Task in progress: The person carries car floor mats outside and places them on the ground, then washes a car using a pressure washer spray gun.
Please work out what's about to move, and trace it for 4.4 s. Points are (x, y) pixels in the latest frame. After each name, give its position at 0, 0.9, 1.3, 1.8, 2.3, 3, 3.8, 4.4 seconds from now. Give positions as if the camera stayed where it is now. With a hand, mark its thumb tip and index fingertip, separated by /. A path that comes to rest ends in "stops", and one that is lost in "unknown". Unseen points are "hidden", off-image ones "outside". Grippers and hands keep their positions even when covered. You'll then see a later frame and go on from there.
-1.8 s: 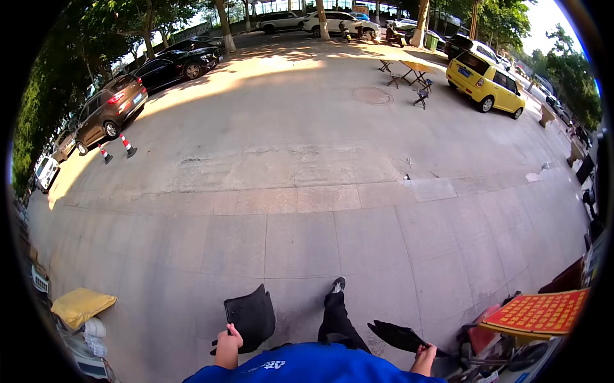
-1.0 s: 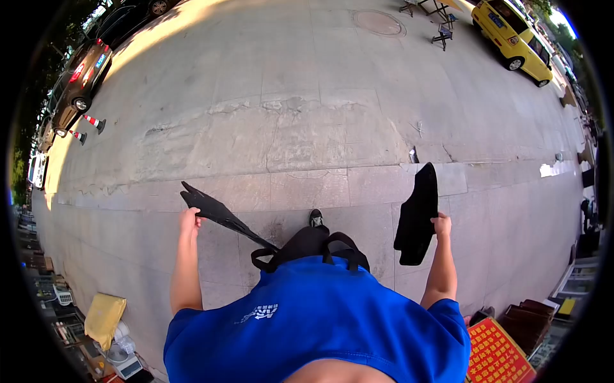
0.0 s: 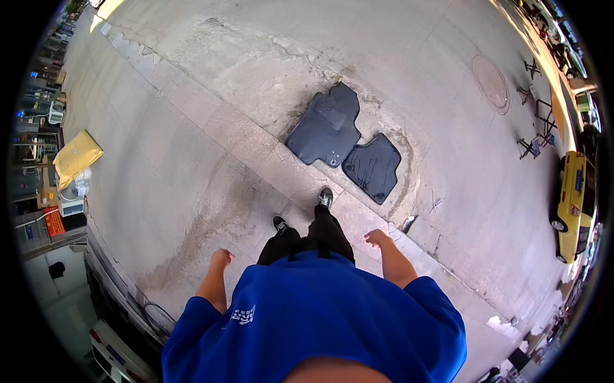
left hand: (227, 258)/(233, 255) (194, 293)/(195, 290) (187, 307)/(190, 306) (170, 307)/(174, 307) (112, 307)/(113, 311) (114, 311)/(117, 312) (100, 308)/(102, 307) (106, 299)/(106, 299)
right hand: (366, 240)/(363, 236) (229, 207)/(231, 196) (166, 213)/(167, 204) (115, 263)/(115, 260) (110, 245)/(111, 239) (88, 282)/(89, 279) (79, 282)/(80, 281) (91, 283)/(92, 282)

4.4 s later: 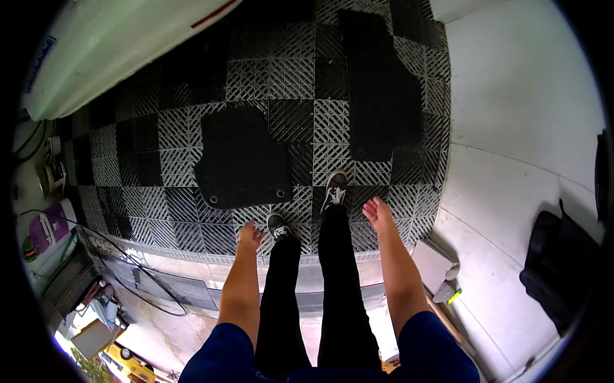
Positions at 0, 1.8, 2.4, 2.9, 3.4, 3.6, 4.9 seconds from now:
wide black floor mat with grommets: (242, 159) (235, 167) (298, 310) (320, 347) (293, 378) (287, 372) outside
tapered black floor mat: (380, 88) (327, 330) (210, 360) (173, 351) (188, 354) (194, 357) outside
left hand: (252, 217)/(253, 219) (192, 212)/(210, 199) (304, 350)/(302, 347) (318, 364)/(319, 360) outside (282, 382)/(287, 378) outside
right hand: (376, 194)/(372, 196) (323, 365)/(325, 365) outside (164, 377)/(168, 380) (181, 378)/(183, 379) (184, 378)/(187, 380) outside

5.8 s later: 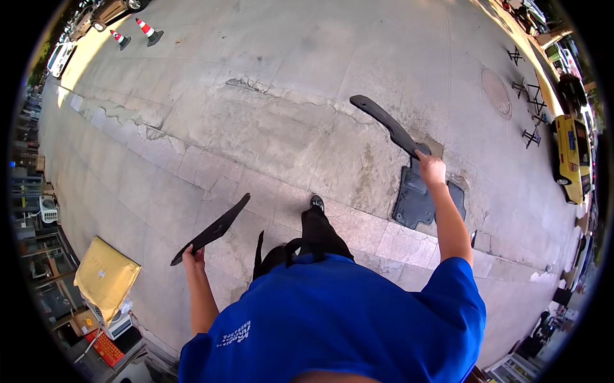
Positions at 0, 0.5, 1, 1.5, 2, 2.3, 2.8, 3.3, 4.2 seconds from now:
wide black floor mat with grommets: (213, 230) (227, 140) (259, 136) stops
tapered black floor mat: (391, 126) (347, 151) stops
left hand: (190, 236)/(190, 235) (210, 127)/(214, 117) (238, 231)/(236, 225) (305, 338)/(310, 339) (226, 374)/(221, 377) outside (291, 375)/(294, 371) outside outside
right hand: (414, 164)/(410, 156) (384, 219)/(381, 215) (376, 203)/(374, 199) (272, 222)/(276, 214) (224, 360)/(230, 359) outside outside outside outside

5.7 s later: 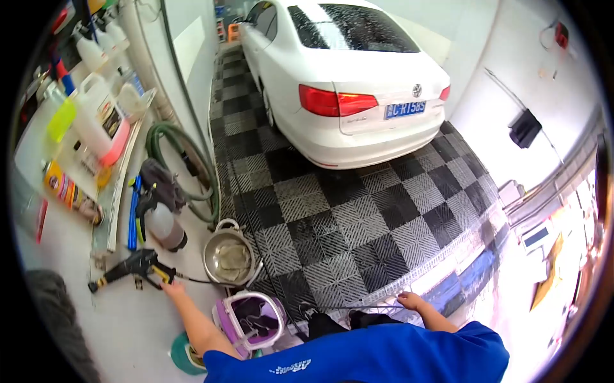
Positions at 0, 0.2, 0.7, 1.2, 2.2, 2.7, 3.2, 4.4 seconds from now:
black pressure washer spray gun: (134, 267) (152, 268) (345, 210) (521, 131) (473, 151) (480, 125) (467, 96) (466, 78)
black pressure washer hose: (350, 307) (230, 281) (369, 261) (416, 248) (425, 266) (437, 251) (439, 246) (436, 208)
left hand: (157, 280)/(164, 276) (173, 277)/(180, 269) (344, 245)/(349, 243) (461, 230)/(462, 220) (400, 227)/(390, 231) (400, 212)/(395, 219) (386, 207)/(385, 216) (398, 170)/(397, 179)
right hand: (396, 297)/(398, 295) (367, 284)/(368, 278) (351, 258)/(352, 242) (520, 155)/(503, 154) (476, 187)/(480, 189) (485, 151)/(487, 154) (471, 112)/(477, 119) (467, 86)/(470, 91)

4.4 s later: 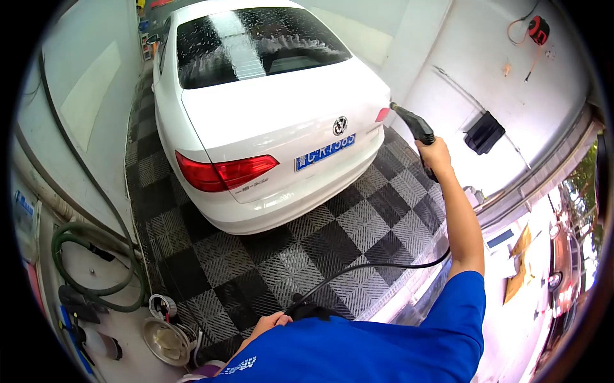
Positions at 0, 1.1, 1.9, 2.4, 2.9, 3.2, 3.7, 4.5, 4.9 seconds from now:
black pressure washer spray gun: (418, 129) (358, 80) (221, 74) (201, 69) (200, 63) (199, 71) (195, 61) (272, 62) (348, 48)
black pressure washer hose: (374, 265) (376, 253) (276, 253) (253, 239) (242, 228) (247, 233) (231, 221) (285, 220) (298, 213)
left hand: (288, 314)/(290, 319) (281, 289)/(282, 296) (192, 303)/(198, 313) (181, 314)/(190, 321) (177, 332)/(191, 337) (179, 341)/(190, 342) (181, 341)/(193, 341) (184, 295)/(196, 304) (208, 268)/(221, 278)
right hand: (417, 140)/(423, 145) (369, 90)/(375, 93) (227, 86)/(239, 90) (202, 77)/(211, 80) (197, 68)/(204, 76) (195, 78)/(202, 84) (191, 69)/(196, 76) (270, 71)/(277, 79) (345, 54)/(352, 62)

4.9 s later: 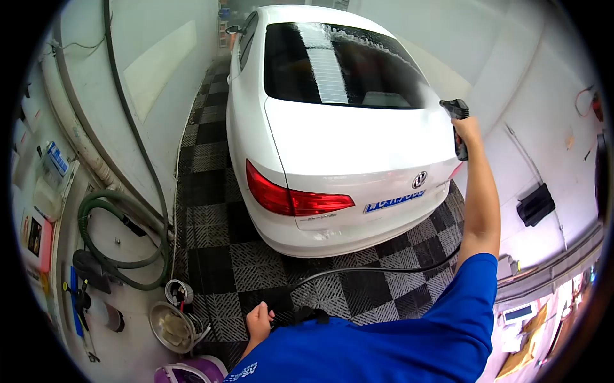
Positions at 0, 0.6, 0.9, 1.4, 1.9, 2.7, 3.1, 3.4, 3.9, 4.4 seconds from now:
black pressure washer spray gun: (457, 112) (371, 13) (321, 4) (295, 64) (262, 42) (262, 35) (307, 23) (387, 34) (437, 44) (444, 47)
black pressure washer hose: (369, 270) (357, 255) (345, 252) (299, 249) (247, 197) (258, 190) (293, 189) (360, 212) (396, 222) (421, 225)
left hand: (262, 300)/(272, 311) (273, 299)/(283, 311) (264, 301)/(275, 311) (195, 300)/(208, 310) (155, 249)/(162, 258) (162, 250)/(166, 254) (187, 239)/(192, 251) (260, 259)/(267, 273) (309, 255)/(315, 266) (352, 253)/(353, 266)
right hand: (453, 118)/(457, 128) (371, 22)/(386, 28) (324, 15)/(337, 21) (293, 68)/(301, 77) (258, 47)/(263, 53) (257, 38)/(260, 46) (304, 25)/(311, 32) (385, 39)/(394, 46) (432, 50)/(440, 60) (439, 53)/(449, 60)

